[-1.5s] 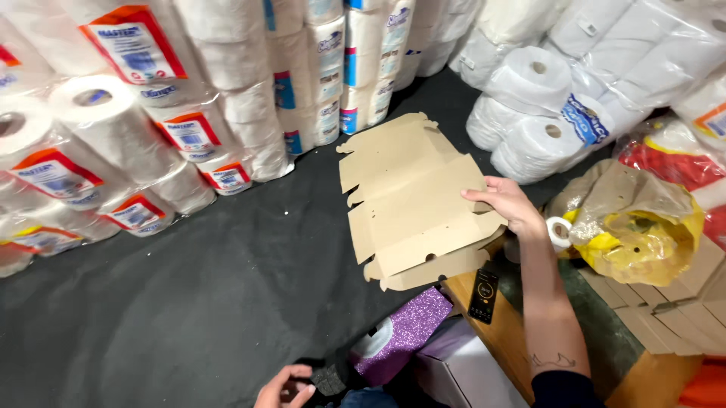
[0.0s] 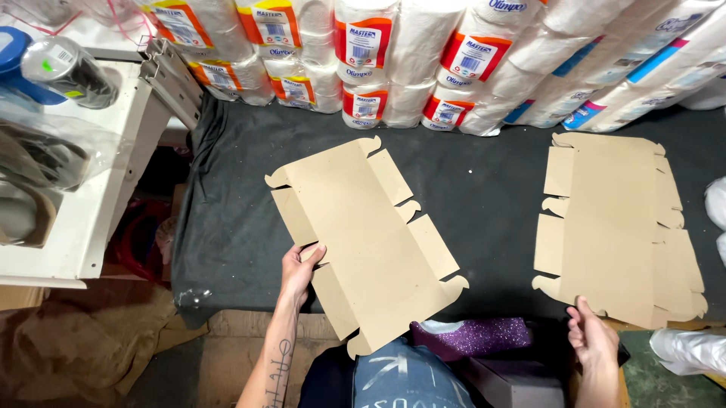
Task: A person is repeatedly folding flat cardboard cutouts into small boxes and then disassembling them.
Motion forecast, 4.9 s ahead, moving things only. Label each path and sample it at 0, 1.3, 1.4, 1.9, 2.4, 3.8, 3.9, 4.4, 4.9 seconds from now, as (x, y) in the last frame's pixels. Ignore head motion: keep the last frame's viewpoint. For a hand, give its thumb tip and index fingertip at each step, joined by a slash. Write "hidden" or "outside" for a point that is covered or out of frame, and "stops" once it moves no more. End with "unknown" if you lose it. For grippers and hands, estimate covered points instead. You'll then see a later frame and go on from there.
brown cardboard box cutout: (365, 241) (409, 230) (409, 230) (412, 225) (412, 226) (413, 225) (411, 229) (398, 233) (374, 226)
left hand: (324, 247)/(320, 241) (371, 325)/(369, 301) (353, 325)/(351, 294) (350, 303)/(339, 286) (341, 277)/(332, 272) (360, 269)/(351, 257) (335, 254)/(341, 243) (320, 290)/(322, 287) (414, 305)/(408, 303)
right hand: (577, 296)/(575, 311) (448, 277)/(432, 271) (434, 288)/(411, 271) (380, 265)/(376, 266) (382, 261)/(375, 260) (384, 279)/(376, 280) (389, 289)/(381, 292) (425, 316)/(420, 309) (441, 304)/(414, 275)

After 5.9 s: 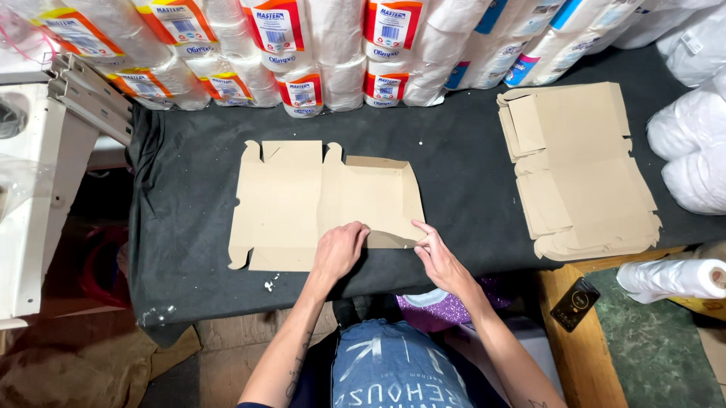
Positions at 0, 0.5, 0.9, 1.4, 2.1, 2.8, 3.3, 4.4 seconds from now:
left hand: (369, 229)/(365, 236) (370, 242)/(372, 242) (368, 247)/(377, 243) (367, 250)/(377, 243) (324, 277)/(324, 259) (339, 247)/(349, 237) (330, 245)/(341, 226) (315, 245)/(318, 249)
right hand: (418, 247)/(420, 244) (406, 250)/(403, 246) (407, 244)/(405, 240) (401, 245)/(399, 242) (368, 254)/(363, 246) (370, 247)/(363, 231) (374, 248)/(366, 228) (383, 226)/(381, 210)

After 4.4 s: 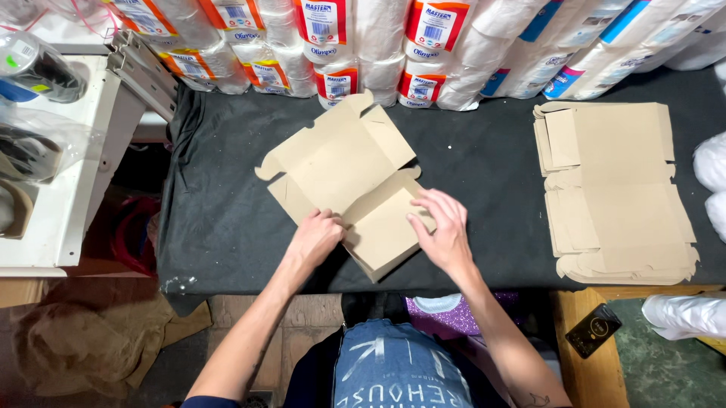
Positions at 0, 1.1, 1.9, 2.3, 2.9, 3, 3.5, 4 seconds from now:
brown cardboard box cutout: (360, 193) (364, 210) (359, 205) (358, 206) (357, 206) (354, 207) (359, 209) (357, 212)
left hand: (336, 236)/(338, 240) (329, 263)/(333, 258) (324, 261)/(329, 252) (325, 260)/(327, 248) (331, 262)/(332, 253) (332, 262)/(334, 255) (349, 216)/(344, 207) (350, 199)/(343, 190)
right hand: (406, 224)/(406, 209) (361, 267)/(361, 265) (354, 255)/(357, 255) (352, 256)/(348, 246) (351, 253)/(341, 241) (353, 261)/(346, 249) (452, 181)/(445, 181) (427, 179)/(415, 182)

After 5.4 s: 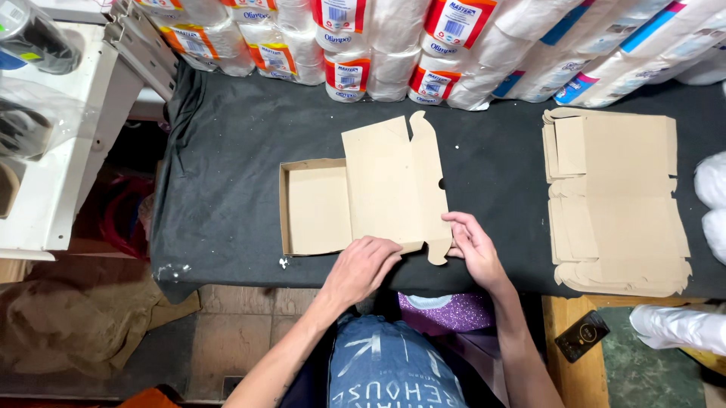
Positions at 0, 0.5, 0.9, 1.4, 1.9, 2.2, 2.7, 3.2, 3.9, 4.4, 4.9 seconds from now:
brown cardboard box cutout: (361, 197) (358, 193) (353, 193) (358, 203) (374, 217) (373, 217) (379, 220) (375, 222) (372, 220) (379, 221) (396, 214)
left hand: (400, 263)/(401, 250) (391, 241)/(394, 244) (386, 246)/(391, 239) (391, 265)/(399, 264) (428, 227)/(428, 216) (423, 188)/(434, 173) (432, 192)/(432, 189) (421, 192)/(435, 187) (421, 199)/(433, 191) (350, 216)/(322, 185) (383, 225)/(373, 194)
right hand: (459, 228)/(454, 214) (421, 241)/(422, 240) (404, 244)/(408, 244) (435, 188)/(453, 171) (457, 218)/(465, 195) (456, 210)/(461, 198) (464, 205)/(459, 200) (457, 207)/(452, 193) (453, 205)/(449, 193) (444, 216)/(451, 202) (405, 217)/(427, 181)

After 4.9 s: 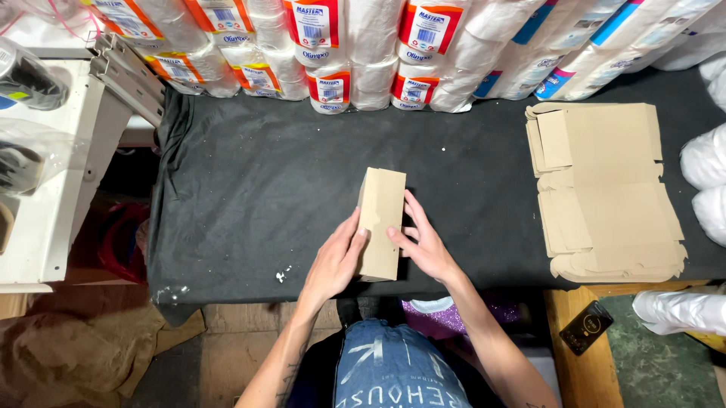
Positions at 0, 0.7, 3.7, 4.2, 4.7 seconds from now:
brown cardboard box cutout: (380, 224) (422, 242) hidden hidden hidden
brown cardboard box cutout: (607, 188) (607, 188) (607, 188) (591, 193) (704, 171)
left hand: (367, 237)/(357, 207) (388, 278)/(379, 229) unknown
right hand: (389, 227)/(409, 189) (431, 276)/(452, 237) (642, 222)/(685, 225) (629, 225)/(668, 214) outside

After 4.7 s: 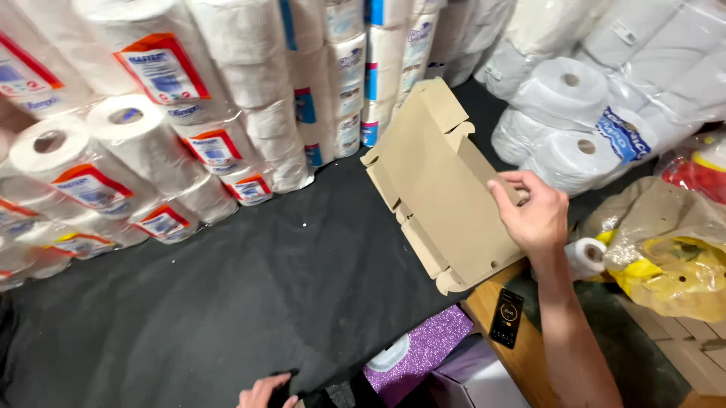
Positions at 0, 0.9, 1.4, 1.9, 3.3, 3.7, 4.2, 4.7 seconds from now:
brown cardboard box cutout: (446, 187) (256, 331) (232, 314) (242, 311) (244, 312) (243, 311) (247, 306) (241, 310)
left hand: (270, 388)/(280, 380) (196, 381)/(198, 379) (182, 397)/(170, 391) outside outside/(177, 391) (197, 397)/(199, 393) (210, 385)/(210, 385) (201, 395)/(196, 392)
right hand: (495, 186)/(501, 180) (318, 391)/outside (315, 367)/(285, 382) (345, 327)/(331, 324) (226, 372)/(220, 367) (230, 369)/(219, 362) (254, 356)/(234, 342) (261, 359)/(242, 340)

